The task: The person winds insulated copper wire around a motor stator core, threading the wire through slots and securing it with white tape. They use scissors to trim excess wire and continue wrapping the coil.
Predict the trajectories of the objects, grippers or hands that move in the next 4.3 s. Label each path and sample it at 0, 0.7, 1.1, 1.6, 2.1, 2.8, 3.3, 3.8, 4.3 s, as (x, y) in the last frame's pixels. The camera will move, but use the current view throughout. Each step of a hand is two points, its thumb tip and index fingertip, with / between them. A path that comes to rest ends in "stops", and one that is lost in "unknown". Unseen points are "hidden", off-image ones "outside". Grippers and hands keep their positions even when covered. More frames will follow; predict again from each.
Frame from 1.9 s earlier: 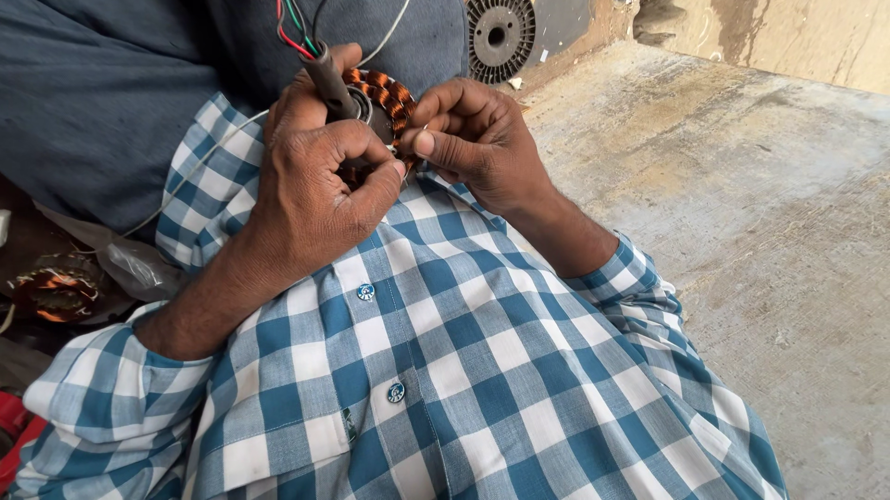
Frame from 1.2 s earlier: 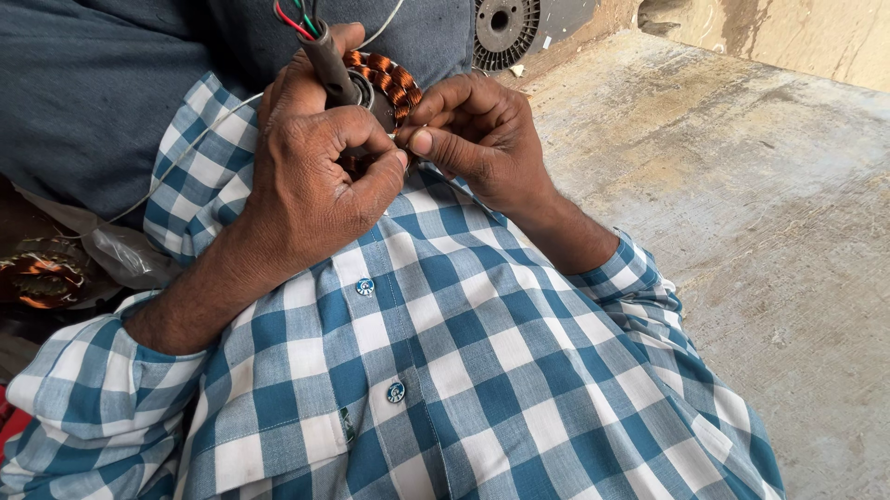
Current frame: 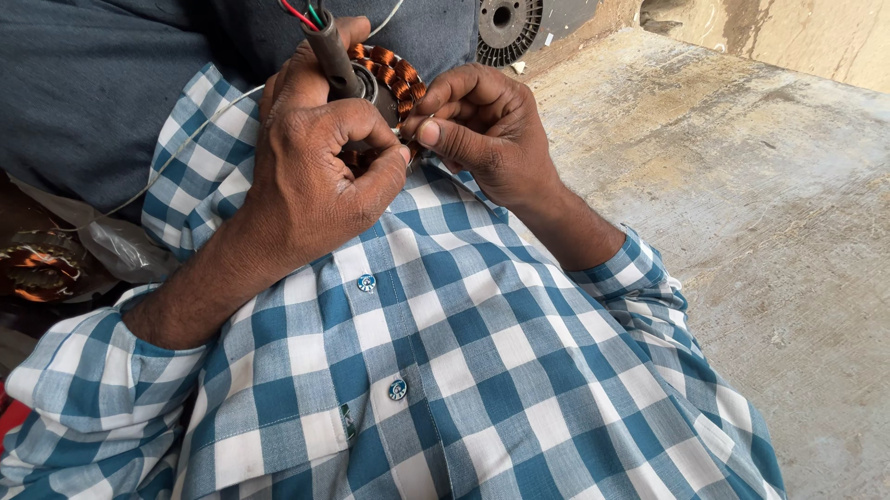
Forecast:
copper-wound motor stator with shaft: (370, 100) (361, 111) (365, 110) (365, 112) (364, 115) (366, 112) (364, 117) stops
left hand: (398, 152)/(382, 150) (391, 170)/(375, 156) (388, 159)/(374, 145) (374, 161)/(369, 148) (373, 170)/(377, 155) (398, 156)/(375, 150) (377, 172)/(377, 159) (387, 177)/(388, 165) (384, 176)/(387, 166)
right hand: (430, 131)/(429, 109) (426, 143)/(424, 124) (418, 155)/(417, 142) (408, 170)/(406, 138) (404, 166)/(407, 142) (408, 172)/(407, 140) (407, 152)/(416, 130) (406, 164)/(412, 145) (421, 154)/(417, 138)

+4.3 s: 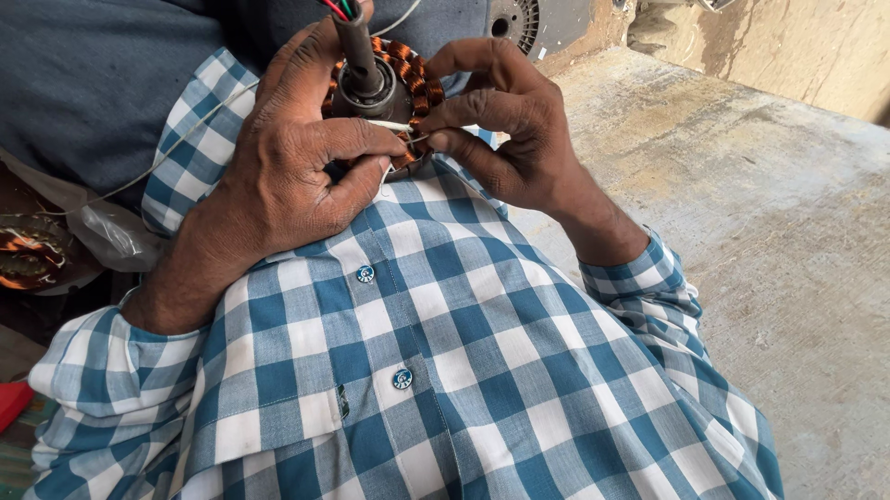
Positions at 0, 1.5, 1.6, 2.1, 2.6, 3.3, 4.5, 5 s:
left hand: (390, 163)/(395, 152) (389, 147)/(375, 137) (389, 153)/(371, 129) (349, 147)/(341, 130) (312, 81)/(311, 77) (341, 55)/(316, 64) outside unknown
right hand: (432, 140)/(429, 124) (392, 120)/(402, 108) (427, 92)/(431, 80) (409, 150)/(406, 126) (408, 126)/(409, 94) (395, 135)/(397, 85) (452, 52)/(458, 16) (449, 24)/outside

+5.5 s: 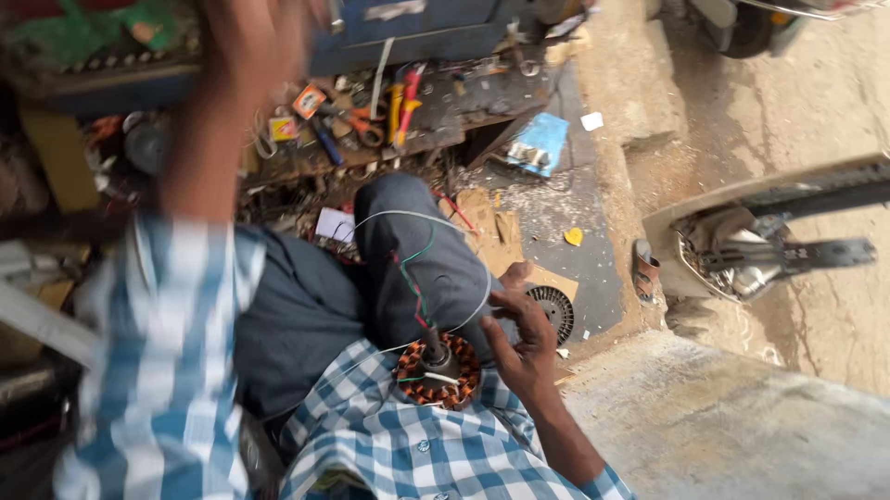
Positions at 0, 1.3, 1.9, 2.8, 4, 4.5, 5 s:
copper-wound motor stator with shaft: (438, 371) (438, 371) (438, 371) (455, 379) (435, 375) (418, 380) (420, 369)
right hand: (482, 321)/(491, 294) (437, 357)/(436, 346) (493, 355)/(476, 345) (463, 362)/(466, 364) (453, 381)/(450, 370) (448, 381)/(448, 367) (442, 393)/(440, 374)

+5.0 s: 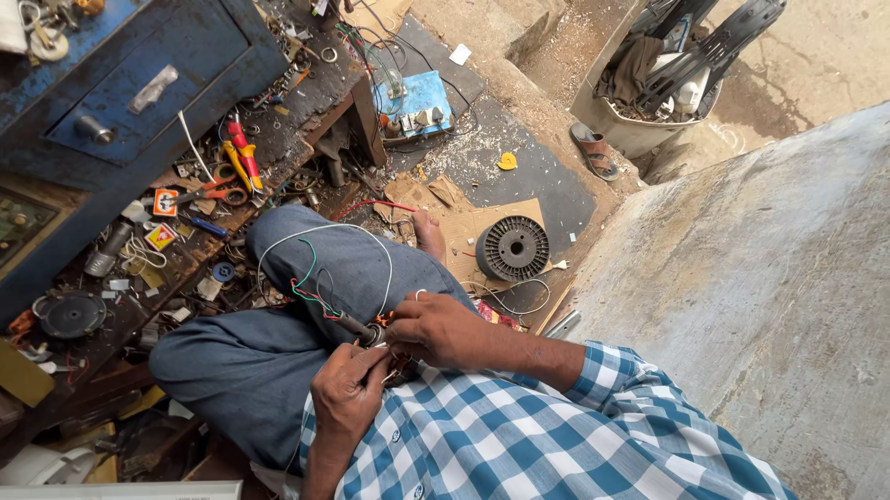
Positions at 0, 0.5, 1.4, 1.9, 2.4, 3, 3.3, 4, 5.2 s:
left hand: (384, 356)/(377, 348) (389, 351)/(354, 322) (389, 352)/(356, 310) (389, 353)/(354, 310) (394, 361)/(348, 335) (389, 355)/(356, 332) (394, 361)/(377, 351) (403, 365)/(392, 356) (400, 362)/(392, 345)
right hand: (401, 355)/(388, 341) (404, 359)/(390, 346) (408, 355)/(399, 343) (407, 362)/(394, 347) (411, 356)/(411, 341) (406, 366)/(398, 350) (406, 361)/(409, 345) (404, 370)/(402, 354) (403, 364)/(386, 350)

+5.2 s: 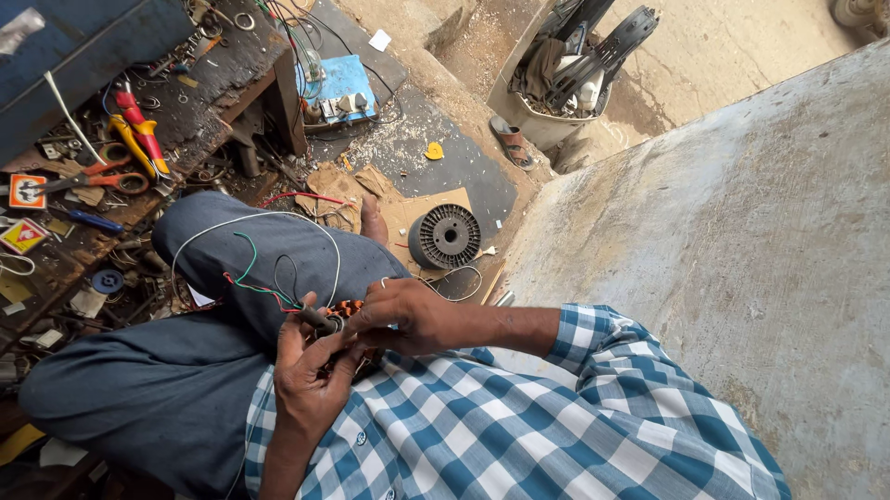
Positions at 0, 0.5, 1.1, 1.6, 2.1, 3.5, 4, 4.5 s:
left hand: (360, 348)/(350, 331) (357, 359)/(349, 351) (339, 358)/(337, 350) (335, 354)/(339, 350) (337, 351)/(340, 345) (367, 348)/(360, 339) (364, 353)/(354, 336) (367, 341)/(362, 329)
right hand: (366, 348)/(348, 336) (394, 344)/(390, 333) (359, 361)/(351, 346) (358, 364)/(353, 343) (362, 355)/(361, 343) (370, 338)/(364, 320) (374, 336)/(370, 326) (384, 337)/(366, 330)

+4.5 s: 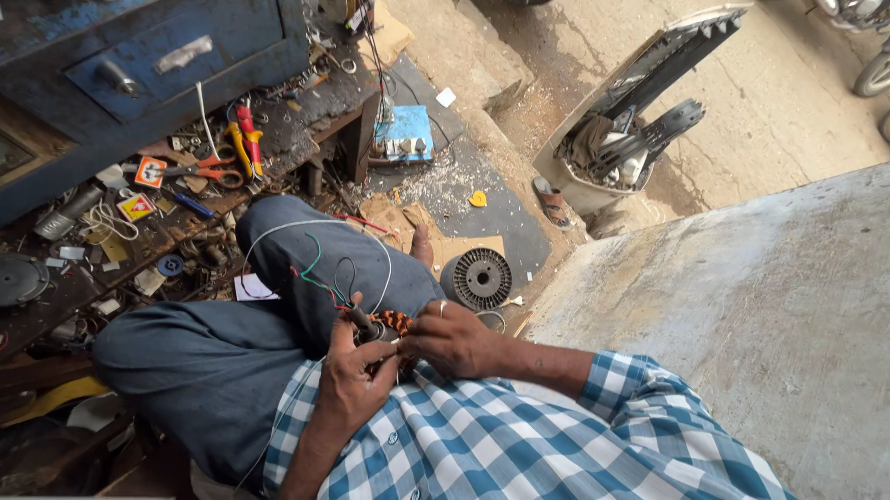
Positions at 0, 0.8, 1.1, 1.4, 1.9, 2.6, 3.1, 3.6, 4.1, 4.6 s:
right hand: (416, 355)/(402, 344) (404, 340)/(414, 351) (402, 337)/(411, 349) (422, 357)/(398, 342) (413, 347)/(413, 342) (414, 352)/(400, 341) (422, 352)/(407, 342) (406, 347)/(414, 343) (400, 362)/(404, 356) (413, 371)/(396, 359)

